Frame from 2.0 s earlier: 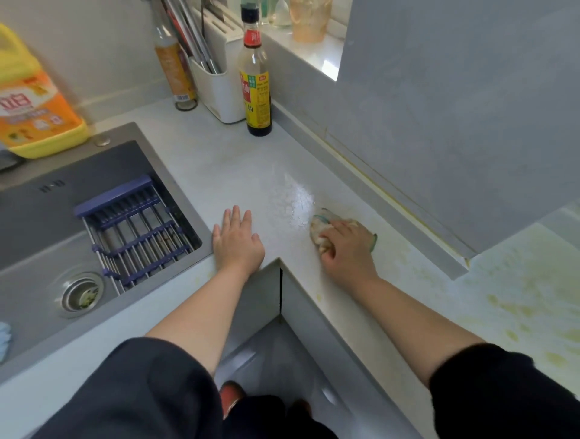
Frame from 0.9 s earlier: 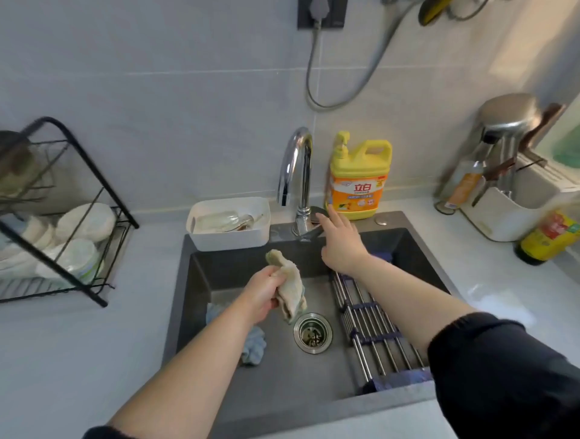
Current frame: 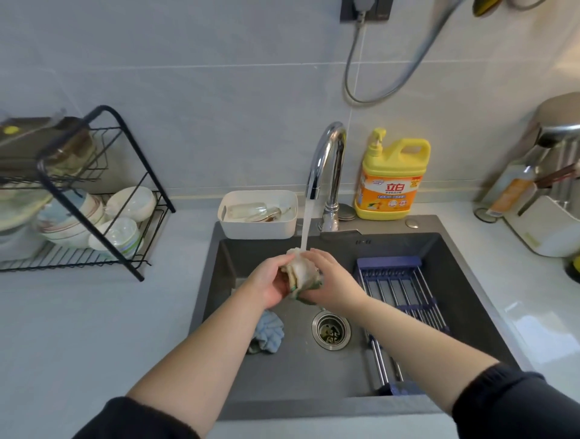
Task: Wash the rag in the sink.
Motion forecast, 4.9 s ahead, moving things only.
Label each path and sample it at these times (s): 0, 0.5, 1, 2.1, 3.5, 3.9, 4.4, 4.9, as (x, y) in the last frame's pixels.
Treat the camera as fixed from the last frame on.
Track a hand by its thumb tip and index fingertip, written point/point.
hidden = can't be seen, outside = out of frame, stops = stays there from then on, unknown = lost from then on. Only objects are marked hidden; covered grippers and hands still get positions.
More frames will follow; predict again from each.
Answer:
white rag with teal trim: (302, 273) (303, 278) (304, 267) (282, 263) (303, 289) (304, 283) (318, 249) (305, 253)
left hand: (296, 256)/(306, 261) (289, 281)/(298, 261) (284, 282)/(287, 278) (288, 224)/(288, 221) (279, 252)/(283, 242) (281, 254)/(282, 228) (309, 261)/(308, 245) (312, 224)/(320, 225)
right hand: (297, 295)/(299, 253) (303, 278)/(308, 271) (332, 228)/(320, 227) (282, 276)/(293, 267) (328, 252)/(320, 242) (307, 253)/(302, 254) (358, 242)/(345, 235) (323, 237)/(284, 257)

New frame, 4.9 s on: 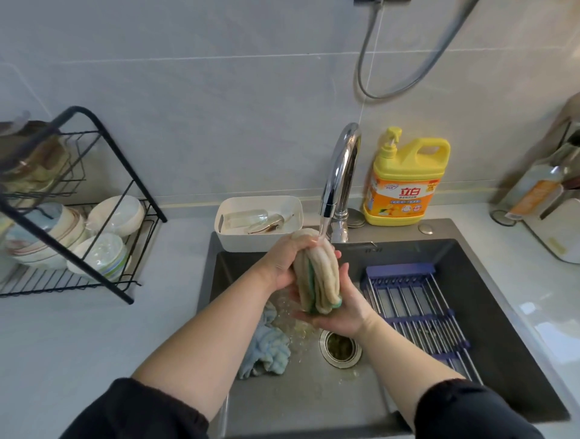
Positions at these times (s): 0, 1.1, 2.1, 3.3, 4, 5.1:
white rag with teal trim: (317, 274) (310, 259) (315, 268) (318, 285) (311, 303) (322, 257)
left hand: (325, 243)/(333, 241) (295, 227)/(301, 252) (305, 255)/(308, 257) (297, 255)/(288, 258) (273, 285)/(277, 282) (315, 273)/(314, 260)
right hand: (336, 255)/(292, 277) (312, 276)/(322, 265) (319, 244)/(321, 255) (354, 255)/(360, 246) (385, 270)/(367, 268) (371, 247)/(366, 232)

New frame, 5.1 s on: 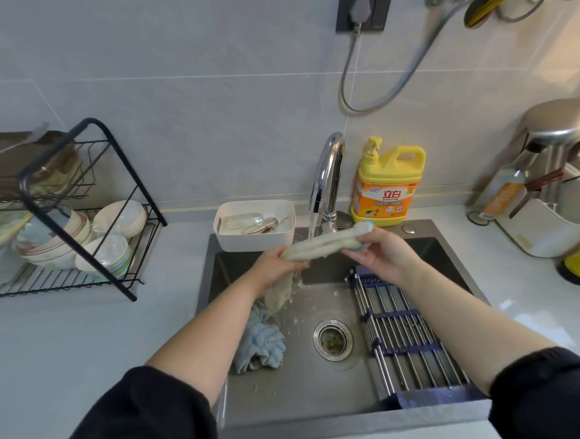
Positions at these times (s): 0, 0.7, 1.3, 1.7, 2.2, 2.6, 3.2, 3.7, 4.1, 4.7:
white rag with teal trim: (313, 251) (309, 265) (308, 275) (317, 277) (311, 286) (319, 271) (322, 280) (321, 304) (312, 292) (305, 302)
left hand: (306, 266)/(306, 255) (313, 233)/(320, 237) (305, 246)/(309, 244) (311, 247)/(326, 245) (305, 255)/(312, 249) (314, 248)/(313, 248) (304, 248)/(303, 257) (329, 273)/(349, 257) (309, 252)/(317, 244) (298, 271)/(302, 267)
right hand: (355, 240)/(351, 228) (320, 260)/(290, 275) (318, 279)/(316, 280) (315, 286)/(306, 287) (313, 297)/(314, 294) (315, 283)/(321, 273) (359, 236)/(348, 247) (335, 292)/(293, 309) (310, 307)/(314, 310) (311, 313)/(314, 306)

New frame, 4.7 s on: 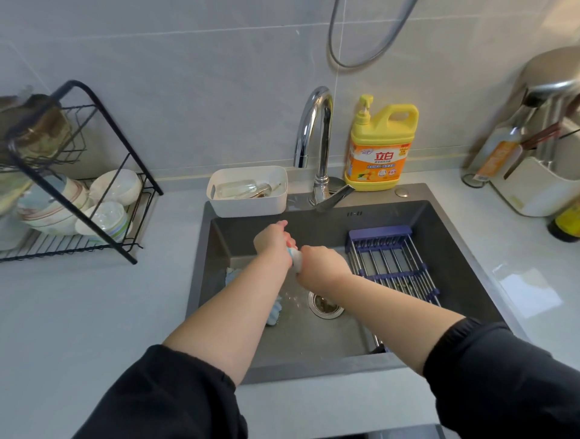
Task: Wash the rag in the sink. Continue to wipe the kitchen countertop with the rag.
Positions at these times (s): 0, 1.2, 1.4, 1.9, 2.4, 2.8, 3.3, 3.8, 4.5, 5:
white rag with teal trim: (295, 259) (319, 261) (376, 256) outside outside outside outside outside outside outside
left hand: (288, 230)/(292, 225) (310, 226)/(316, 244) (378, 244)/(374, 249) outside outside outside outside outside outside outside
right hand: (301, 269)/(304, 263) (340, 272)/(341, 259) (377, 281)/(392, 260) outside outside outside outside outside outside outside

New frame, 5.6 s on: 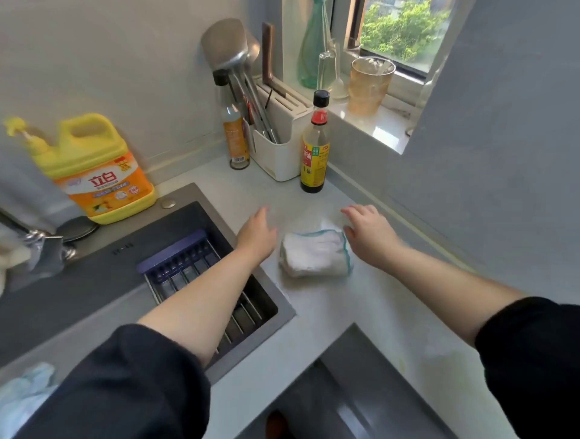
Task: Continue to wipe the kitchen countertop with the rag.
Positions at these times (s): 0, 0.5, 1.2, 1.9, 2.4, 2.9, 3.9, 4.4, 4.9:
white rag with teal trim: (314, 253) (283, 209) (307, 244) (297, 324) (401, 291) (345, 222) (407, 347) (412, 345) (397, 260)
left hand: (276, 226)/(267, 206) (257, 231)/(252, 213) (255, 231)/(254, 217) (242, 281)/(245, 262) (325, 299)/(310, 272) (333, 289)/(318, 263) (323, 291)/(317, 267) (326, 297)/(322, 269) (376, 306)/(367, 275)
right hand: (346, 225)/(344, 209) (272, 217)/(270, 201) (300, 253)/(293, 235) (285, 352)/(278, 323) (397, 305)/(383, 278) (339, 231)/(332, 213) (414, 368)/(385, 345) (417, 366)/(388, 334) (392, 266)/(388, 243)

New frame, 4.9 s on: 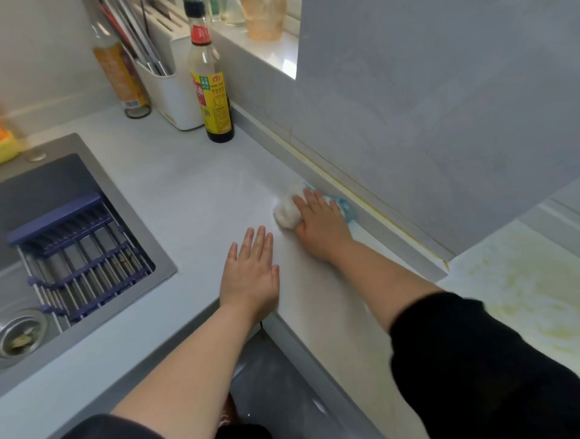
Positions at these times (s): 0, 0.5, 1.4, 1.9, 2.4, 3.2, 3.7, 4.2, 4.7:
white rag with teal trim: (306, 209) (362, 252) (275, 189) (288, 149) (276, 143) (291, 180) (340, 202) (389, 228) (349, 197)
left hand: (274, 258)/(266, 225) (274, 259)/(268, 228) (223, 175)/(220, 154) (224, 177)/(222, 156) (224, 177)/(222, 156) (223, 184)/(228, 164) (293, 227)/(298, 200) (296, 224)/(299, 199) (296, 226)/(298, 211)
right hand: (299, 216)/(298, 192) (361, 264)/(352, 239) (268, 200)/(268, 198) (280, 150)/(285, 144) (262, 143)/(265, 128) (280, 179)/(282, 163) (331, 213)/(332, 205) (382, 237)/(376, 224) (340, 198)/(337, 185)

